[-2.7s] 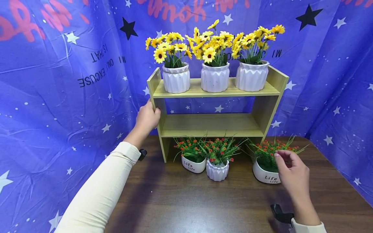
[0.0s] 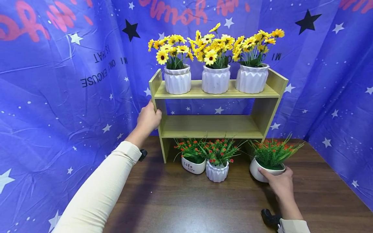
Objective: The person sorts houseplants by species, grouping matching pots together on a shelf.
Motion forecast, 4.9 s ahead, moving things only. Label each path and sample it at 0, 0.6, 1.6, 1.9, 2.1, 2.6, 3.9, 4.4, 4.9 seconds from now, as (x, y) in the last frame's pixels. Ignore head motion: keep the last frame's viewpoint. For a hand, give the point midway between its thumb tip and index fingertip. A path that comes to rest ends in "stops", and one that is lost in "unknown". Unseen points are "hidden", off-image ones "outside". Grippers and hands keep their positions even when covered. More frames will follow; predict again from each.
white oval 'Life' pot with red-flowered grass: (269, 163) (283, 144) (246, 123) (244, 120) (243, 117) stops
right hand: (275, 168) (288, 152) (252, 124) (249, 121) (248, 120) (254, 120) (222, 168) (221, 164) (223, 165)

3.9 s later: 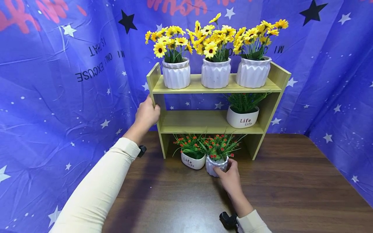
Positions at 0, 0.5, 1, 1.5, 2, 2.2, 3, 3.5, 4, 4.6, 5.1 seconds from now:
white ribbed pot with red-flowered grass: (217, 159) (218, 158) (219, 159) (222, 160) (229, 156) (230, 144) (227, 120) (228, 121) (219, 118) (212, 113) (212, 112)
right hand: (222, 164) (220, 160) (223, 161) (226, 162) (234, 158) (235, 147) (232, 122) (233, 123) (223, 117) (214, 111) (219, 113)

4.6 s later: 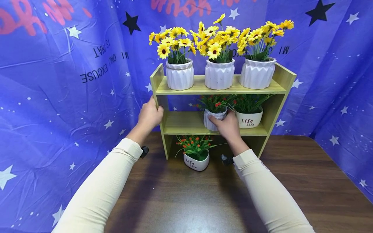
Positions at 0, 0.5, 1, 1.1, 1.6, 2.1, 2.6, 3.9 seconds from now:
white oval 'Life' pot with red-flowered grass: (196, 155) (196, 155) (196, 155) (196, 155) (196, 155) (196, 155) (193, 157) (181, 117)
right hand: (218, 112) (222, 114) (215, 151) (213, 155) (204, 158) (202, 158) (201, 158) (188, 116)

